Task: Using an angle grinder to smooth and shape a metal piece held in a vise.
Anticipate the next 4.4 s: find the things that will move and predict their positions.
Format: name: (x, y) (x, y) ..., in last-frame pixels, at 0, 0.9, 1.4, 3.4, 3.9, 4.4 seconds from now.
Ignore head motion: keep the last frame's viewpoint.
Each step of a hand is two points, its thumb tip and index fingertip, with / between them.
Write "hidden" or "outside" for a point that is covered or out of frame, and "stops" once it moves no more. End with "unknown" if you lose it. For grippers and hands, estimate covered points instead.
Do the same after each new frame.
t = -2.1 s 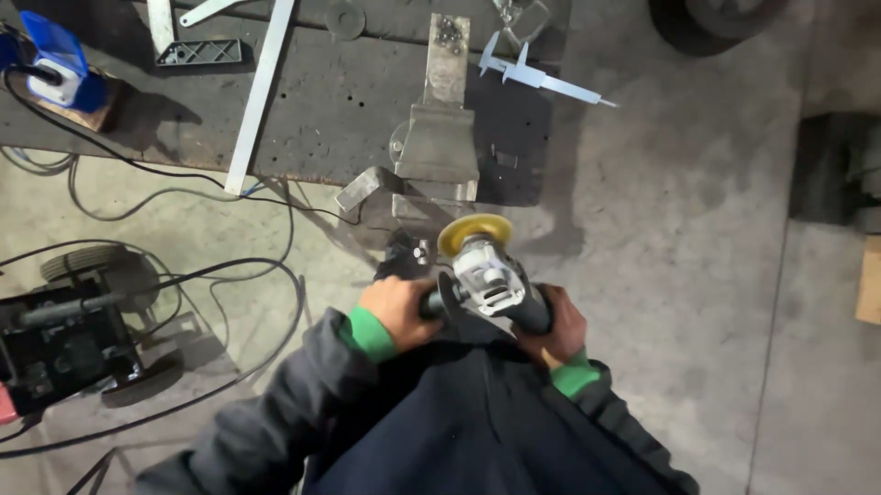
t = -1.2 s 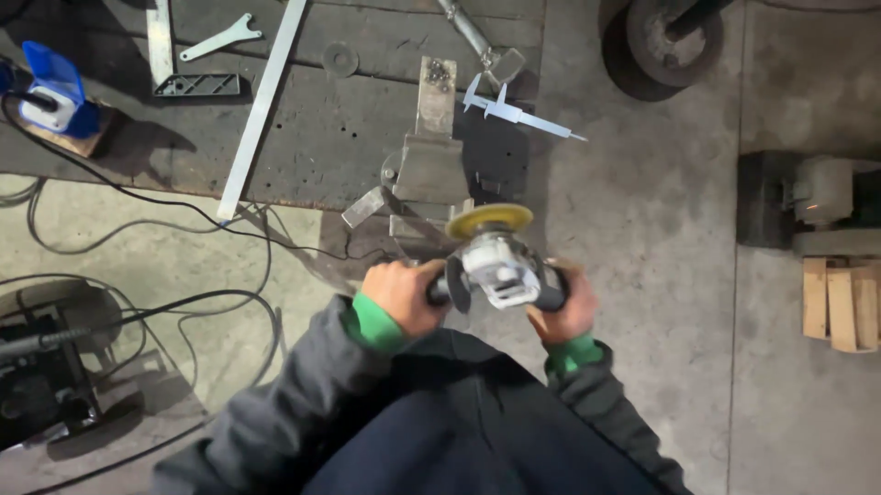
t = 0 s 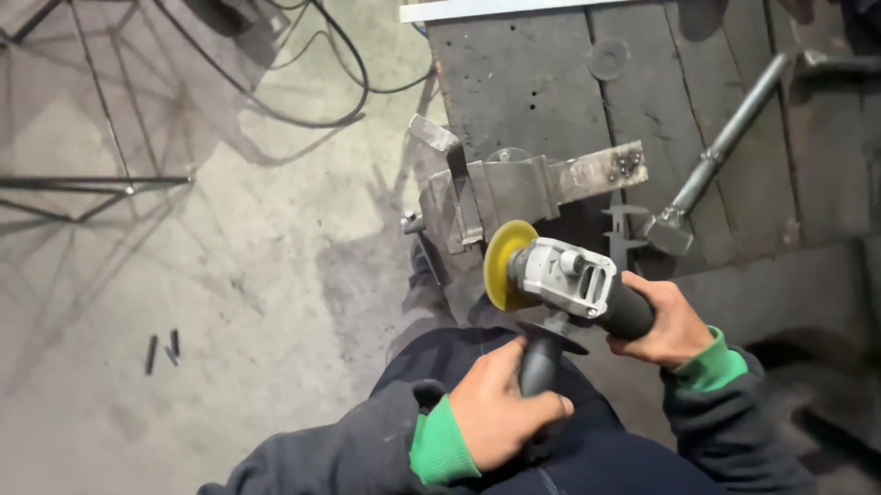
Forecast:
angle grinder with yellow disc: (578, 285) (529, 262) (572, 333) (538, 55) (691, 110) (646, 102)
left hand: (566, 405)/(554, 372) (537, 360)/(533, 340) (526, 433)/(528, 391) (473, 172)/(484, 104) (636, 156)/(645, 107) (616, 138)/(728, 111)
right hand: (612, 342)/(600, 296) (582, 317)/(557, 266) (573, 390)/(591, 341) (404, 288)/(454, 245) unknown

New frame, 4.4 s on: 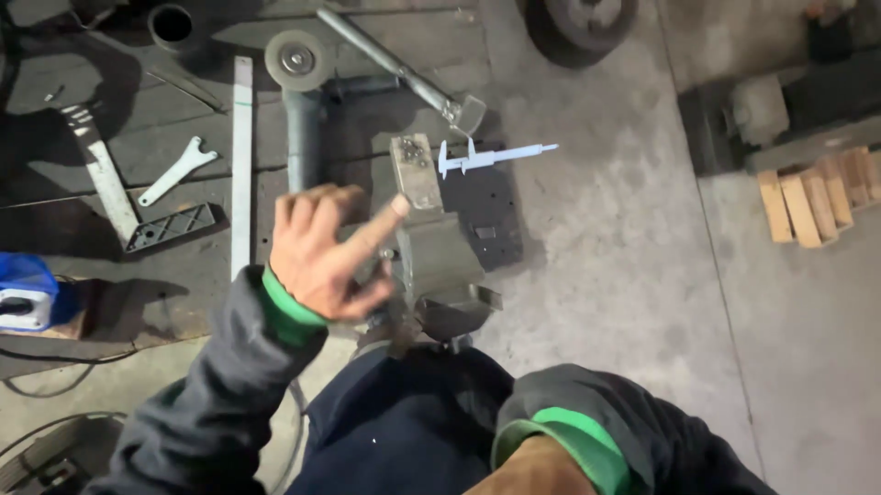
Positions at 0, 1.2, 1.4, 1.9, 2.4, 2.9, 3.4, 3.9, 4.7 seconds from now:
small dark steel plate: (485, 232) (528, 246) (542, 306) (518, 328) (522, 328) (517, 325) (513, 330) (511, 332) (522, 325)
left hand: (387, 268)/(396, 193) (365, 388)/(374, 394) (352, 420)/(348, 412) (471, 412)/(472, 404) (409, 376)/(397, 362) (402, 373)/(408, 375) (398, 370)/(405, 376) (395, 370)/(402, 373) (266, 332)/(274, 332)

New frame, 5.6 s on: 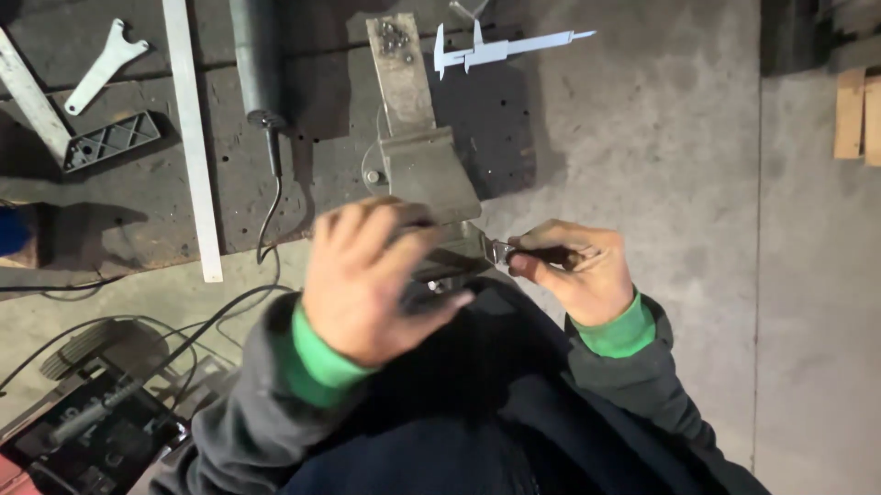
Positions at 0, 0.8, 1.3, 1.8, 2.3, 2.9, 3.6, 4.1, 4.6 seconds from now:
long flat aluminium straightedge: (191, 124) (191, 124) (191, 124) (191, 124) (191, 124) (191, 124) (191, 124) (191, 124) (58, 54)
small dark steel plate: (512, 254) (506, 260) (505, 259) (505, 256) (502, 258) (506, 258) (458, 221) (459, 230) (432, 233)
left hand: (456, 294)/(436, 229) (489, 284)/(497, 222) (482, 289)/(490, 242) (482, 275)/(488, 240) (478, 291)/(486, 240) (264, 290)/(260, 265) (139, 190)/(137, 181) (72, 90)/(25, 87) (158, 120)/(113, 110)
right hand: (520, 263)/(517, 253) (508, 269)/(506, 260) (509, 268)/(505, 258) (508, 265)/(504, 254) (506, 266)/(504, 255) (515, 266)/(510, 254) (467, 234)/(463, 216) (464, 237)/(465, 222) (432, 242)/(431, 222)

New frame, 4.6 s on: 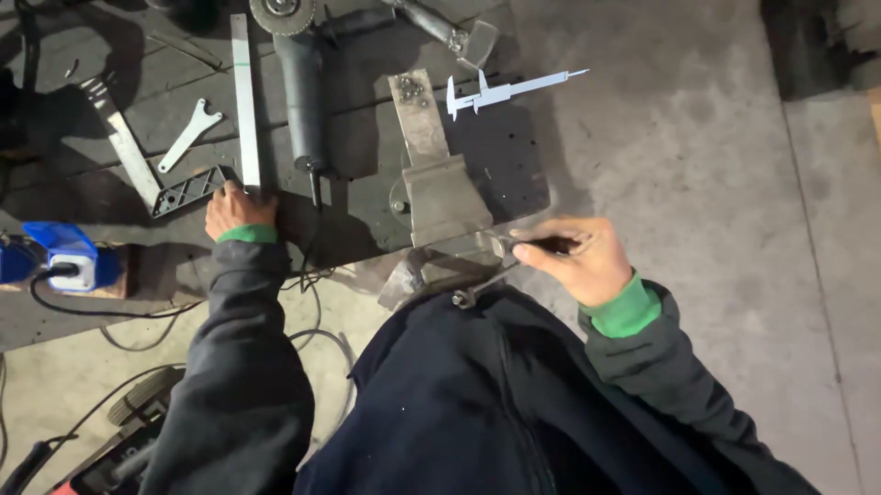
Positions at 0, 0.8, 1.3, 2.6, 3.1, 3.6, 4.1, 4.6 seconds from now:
long flat aluminium straightedge: (249, 151) (621, 353) (507, 283) (477, 275) (474, 270) (467, 274) (476, 294) (475, 299)
small dark steel plate: (520, 247) (555, 249) (550, 227) (545, 219) (543, 217) (542, 216) (553, 214) (557, 215)
left hand: (269, 199)/(238, 196) (437, 315)/(457, 292) (423, 270)/(435, 251) (415, 268)/(433, 250) (414, 263)/(432, 244) (414, 259)/(417, 235) (400, 270)/(398, 244) (408, 276)/(408, 251)
right hand: (522, 254)/(518, 239) (550, 263)/(545, 249) (559, 238)/(552, 220) (560, 241)/(559, 222) (563, 237)/(559, 236) (554, 241)/(559, 211) (567, 243)/(571, 215) (572, 246)/(573, 222)

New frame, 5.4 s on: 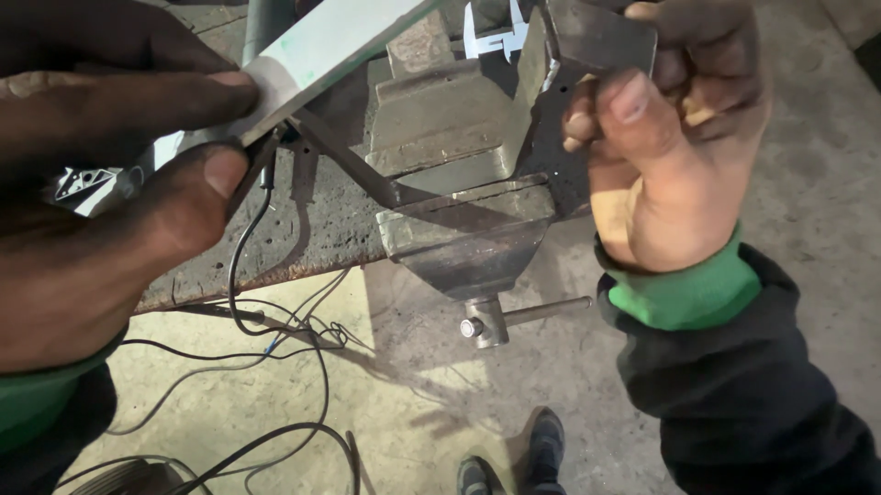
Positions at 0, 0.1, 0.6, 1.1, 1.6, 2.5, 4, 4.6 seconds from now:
long flat aluminium straightedge: (296, 71) (297, 73) (295, 73) (305, 86) (304, 81) (296, 75) outside (25, 151)
small dark steel plate: (603, 39) (600, 38) (601, 38) (596, 55) (595, 51) (576, 23) (562, 48) (835, 11)
left hand: (229, 164)/(233, 99) (230, 164)/(237, 102) (234, 169)/(229, 107) (245, 169)/(244, 111) (239, 170)/(248, 109) (224, 161)/(228, 101) (160, 226)/(126, 148) (46, 443)/(12, 405)
right hand: (630, 103)/(636, 53) (633, 107)/(636, 64) (625, 103)/(654, 16) (614, 118)/(644, 38) (609, 108)/(644, 37) (609, 65)/(636, 4) (611, 35)/outside (871, 44)/outside

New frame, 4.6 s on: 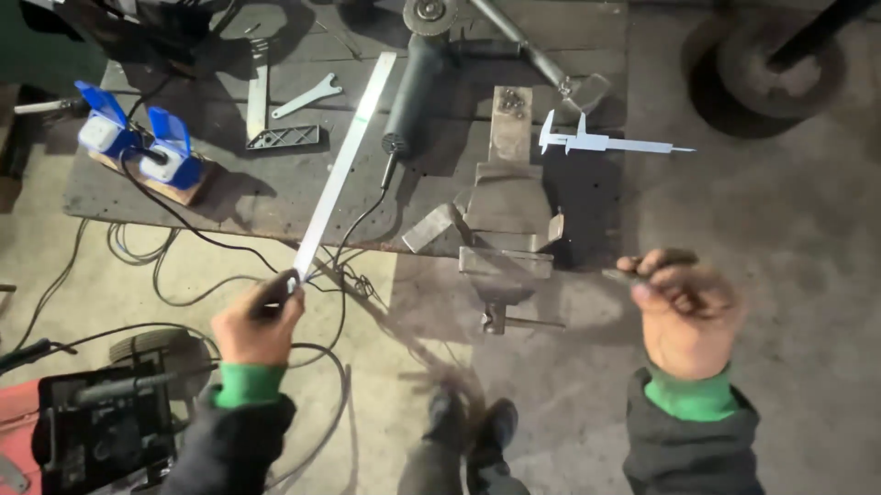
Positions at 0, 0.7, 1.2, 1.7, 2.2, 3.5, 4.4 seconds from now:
long flat aluminium straightedge: (340, 172) (349, 162) (331, 204) stops
small dark steel plate: (633, 276) (579, 280) (539, 276) (528, 276) (538, 275) stops
left hand: (299, 289)/(291, 269) (335, 211)/(323, 192) (353, 257)/(357, 253) (393, 269)/(390, 250) (519, 280)/(517, 242) (517, 289)/(522, 246) (512, 296)/(523, 245)
right hand: (640, 290)/(661, 285) (575, 287)/(586, 269) (539, 282)/(546, 276) (527, 281)/(526, 270) (532, 282)/(531, 269) stops

